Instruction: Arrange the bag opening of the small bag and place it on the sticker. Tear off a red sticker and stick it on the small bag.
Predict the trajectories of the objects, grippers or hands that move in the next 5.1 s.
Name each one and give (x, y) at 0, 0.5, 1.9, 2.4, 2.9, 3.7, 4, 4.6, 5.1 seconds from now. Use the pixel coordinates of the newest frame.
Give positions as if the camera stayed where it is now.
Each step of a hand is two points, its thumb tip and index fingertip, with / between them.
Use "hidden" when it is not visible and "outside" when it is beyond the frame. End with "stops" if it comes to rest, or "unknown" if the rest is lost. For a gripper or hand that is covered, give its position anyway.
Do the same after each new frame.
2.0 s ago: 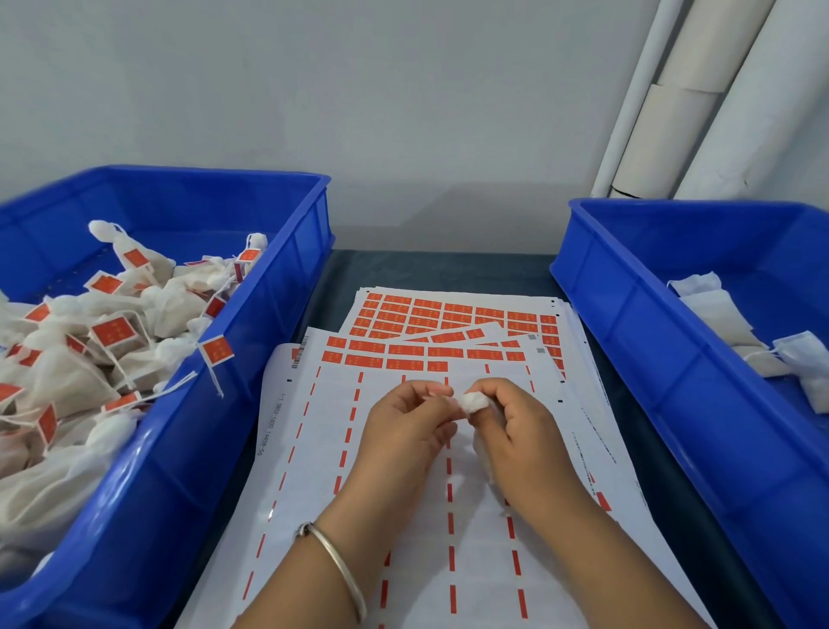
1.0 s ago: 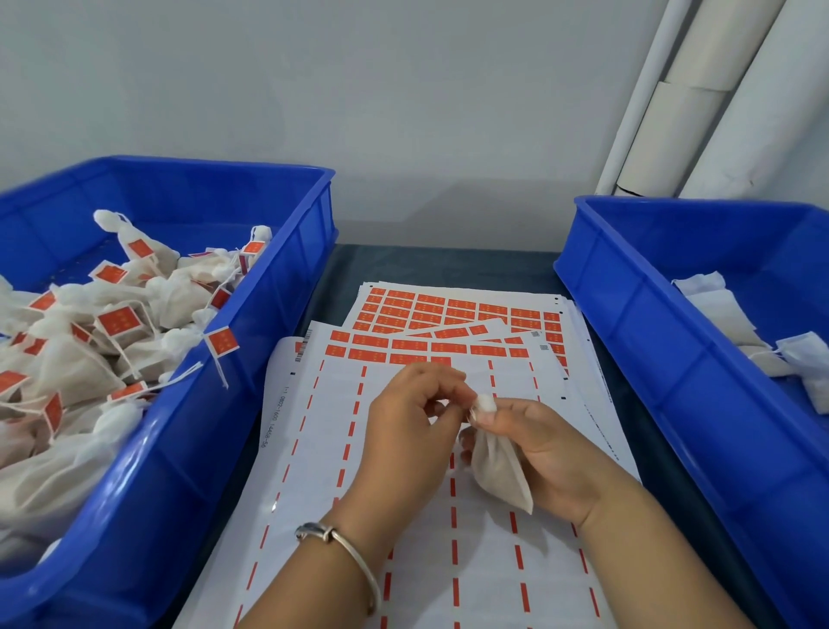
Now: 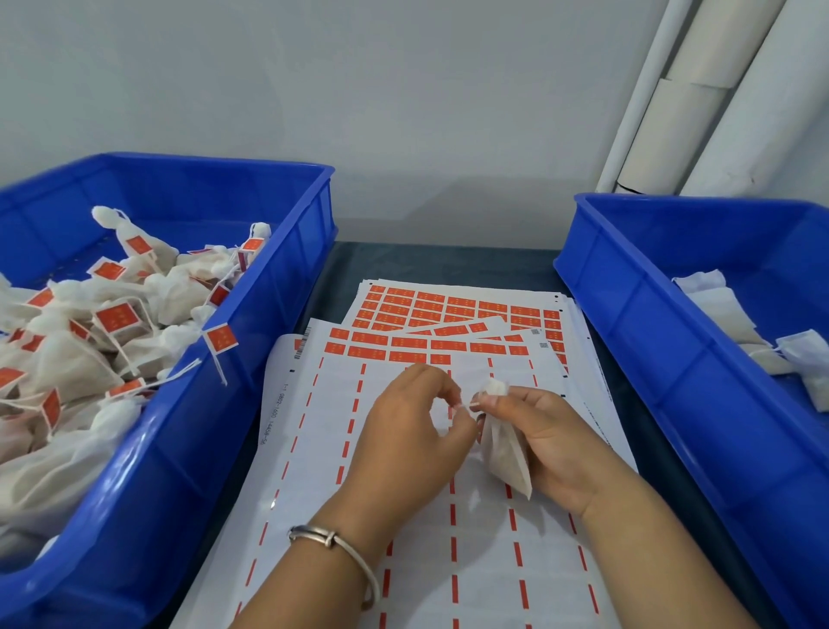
small white drawstring bag: (504, 447) (506, 446) (545, 407) (510, 410) (502, 414) (505, 412) (504, 413) (484, 390) (484, 389)
red sticker label: (429, 358) (429, 358) (429, 358) (429, 358) (450, 360) hidden hidden (417, 312) (482, 316)
left hand: (471, 404)/(466, 402) (484, 407)/(483, 388) (440, 325)/(436, 307) (464, 377)/(443, 342) (465, 370)/(448, 348) (449, 351)/(445, 353) (438, 347)/(437, 356) (395, 309)/(413, 320) (462, 317)/(476, 316)
right hand: (473, 391)/(463, 389) (475, 385)/(467, 373) (512, 321)/(493, 330) (488, 338)/(474, 348) (476, 341)/(464, 351) (479, 345)/(465, 354) (475, 342)/(463, 352) (471, 323)/(470, 321) (493, 305)/(496, 300)

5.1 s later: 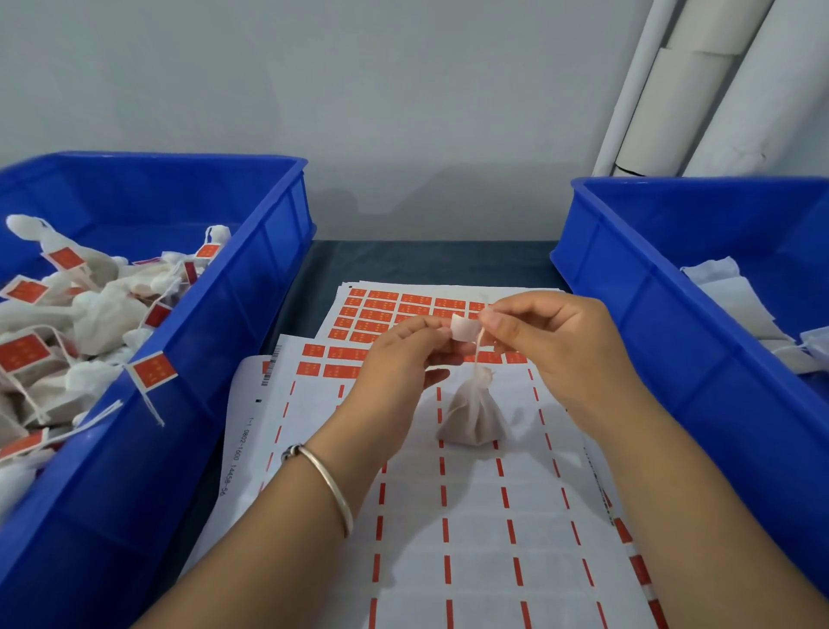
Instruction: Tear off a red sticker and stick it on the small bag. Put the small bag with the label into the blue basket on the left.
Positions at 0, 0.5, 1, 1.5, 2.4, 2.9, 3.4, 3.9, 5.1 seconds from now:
small white drawstring bag: (471, 411) (472, 410) (470, 405) (469, 410) (451, 409) (442, 393) (310, 274) (165, 276) (153, 241)
red sticker label: (465, 328) (485, 333) (499, 338) (499, 342) (479, 334) (469, 316) (290, 138) (168, 228) (172, 233)
left hand: (447, 323)/(462, 322) (467, 328)/(480, 326) (474, 331)/(491, 333) (510, 344)/(511, 335) (473, 322)/(476, 329) (477, 324)/(474, 326) (264, 138)/(271, 150) (138, 219)/(142, 224) (513, 479)/(489, 407)
right hand: (480, 311)/(482, 307) (494, 299)/(495, 302) (498, 298)/(497, 303) (499, 301)/(492, 304) (471, 328)/(488, 277) (472, 310)/(495, 251) (415, 336)/(422, 311) (416, 347)/(407, 338) (711, 354)/(705, 355)

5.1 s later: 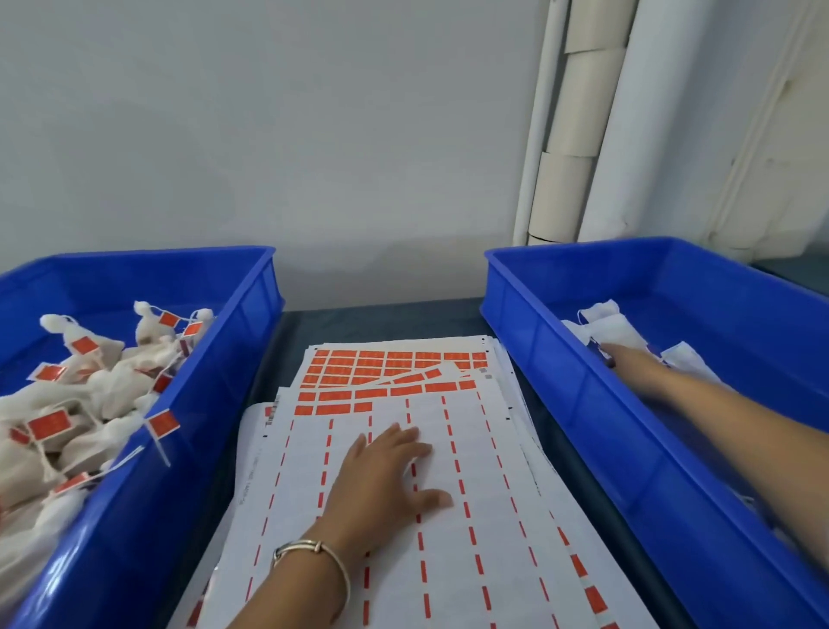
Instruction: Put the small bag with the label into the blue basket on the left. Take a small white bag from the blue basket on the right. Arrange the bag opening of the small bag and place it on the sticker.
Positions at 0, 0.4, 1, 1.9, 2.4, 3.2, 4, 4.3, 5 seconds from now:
small white drawstring bag: (576, 333) (581, 336) (588, 341) (393, 360) (408, 425) (407, 438) (435, 412) (416, 424) (394, 452)
left hand: (452, 490)/(433, 436) (455, 486)/(434, 433) (454, 488)/(435, 439) (378, 388)/(329, 331) (377, 427)/(379, 418) (328, 411)/(328, 404) (380, 435)/(378, 439) (392, 442)/(402, 444) (375, 423)/(385, 430)

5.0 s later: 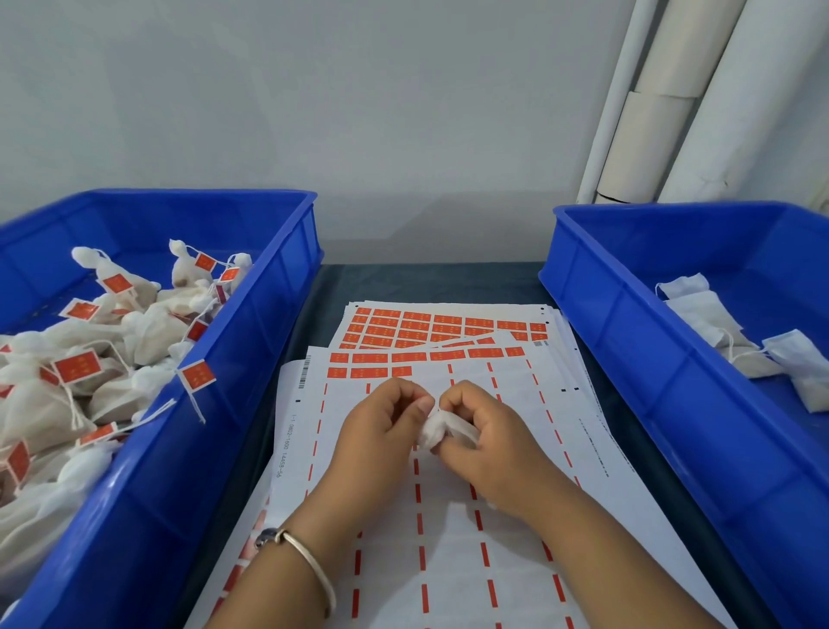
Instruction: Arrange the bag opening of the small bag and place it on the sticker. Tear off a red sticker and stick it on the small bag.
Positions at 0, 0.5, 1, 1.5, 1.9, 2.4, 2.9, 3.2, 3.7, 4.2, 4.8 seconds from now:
small white drawstring bag: (447, 428) (451, 419) (456, 399) (453, 436) (467, 428) (458, 429) (460, 439) (461, 464) (452, 411) stops
left hand: (426, 393)/(438, 403) (428, 395)/(440, 402) (442, 416)/(440, 391) (434, 393)/(432, 394) (451, 413)/(456, 388) (430, 401)/(427, 395) (367, 370)/(367, 363) (382, 365)/(379, 357) (415, 321)/(414, 315) (420, 377)/(403, 356) (418, 375)/(408, 363)
right hand: (420, 435)/(431, 422) (427, 414)/(437, 402) (449, 382)/(445, 387) (437, 404)/(414, 407) (448, 398)/(423, 390) (440, 399)/(427, 396) (431, 426)/(431, 394) (419, 429)/(404, 412) (446, 345)/(419, 355) (432, 336)/(417, 345) (434, 346)/(419, 350)

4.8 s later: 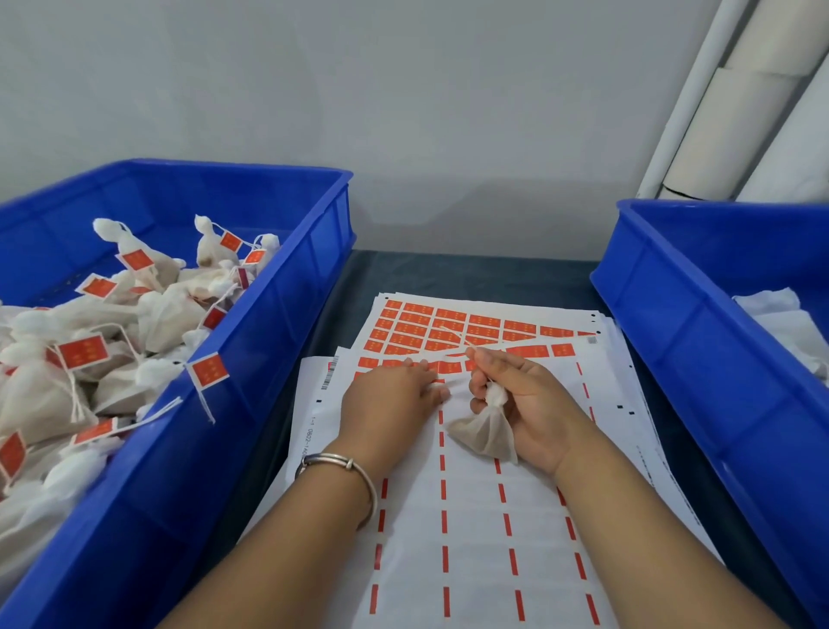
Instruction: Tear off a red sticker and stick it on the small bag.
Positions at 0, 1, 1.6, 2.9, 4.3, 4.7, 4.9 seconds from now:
small white drawstring bag: (486, 428) (485, 425) (474, 407) (472, 414) (455, 413) (467, 401) (429, 346)
red sticker label: hidden hidden (432, 320) (508, 338) (492, 342) (486, 317) (414, 224)
left hand: (449, 379)/(438, 363) (409, 344)/(414, 365) (410, 317)/(436, 319) (486, 327)/(502, 333) (490, 331)/(489, 334) (484, 305)/(476, 313) (418, 216)/(409, 231)
right hand: (472, 351)/(454, 354) (469, 344)/(456, 349) (483, 318)/(480, 319) (507, 297)/(510, 303) (481, 342)/(493, 284) (499, 308)/(509, 265) (594, 226)/(592, 178)

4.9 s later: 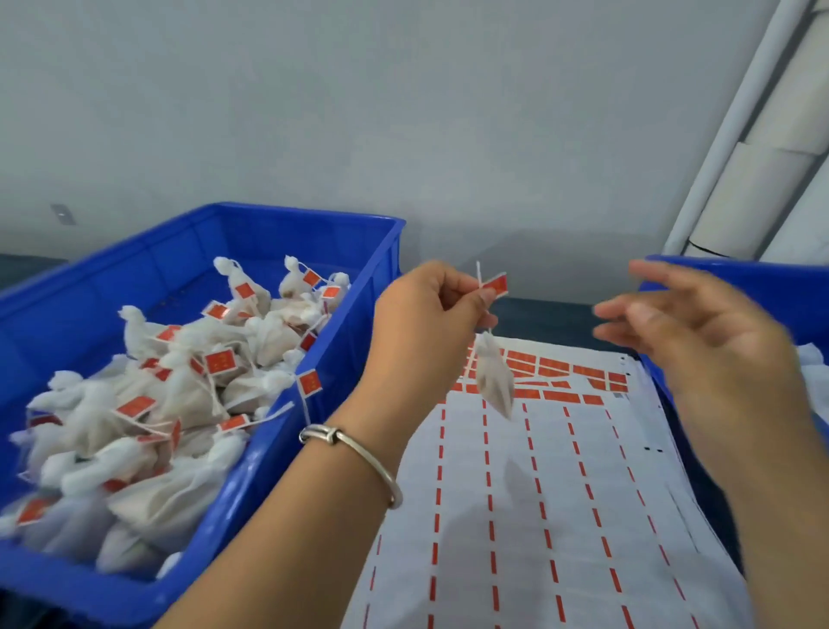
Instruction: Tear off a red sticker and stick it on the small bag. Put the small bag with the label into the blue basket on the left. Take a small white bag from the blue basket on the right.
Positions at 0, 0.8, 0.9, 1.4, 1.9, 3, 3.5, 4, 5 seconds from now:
small white drawstring bag: (814, 395) (814, 395) (814, 395) (818, 404) (822, 413) (567, 381) (531, 476) (561, 535) (555, 498)
left hand: (489, 275)/(483, 287) (195, 274)/(175, 297) (194, 307)/(186, 329) (456, 344)/(450, 351) (611, 539)/(589, 469) (563, 448)/(500, 379) (551, 434)/(543, 418) (562, 461)/(579, 485) (486, 398)/(499, 406)
right hand: (631, 296)/(628, 259) (610, 511)/(581, 437) (594, 510)/(572, 459) outside outside (576, 337)/(560, 341) (551, 418)/(531, 425) (610, 409)/(586, 441) (522, 465)/(516, 476)

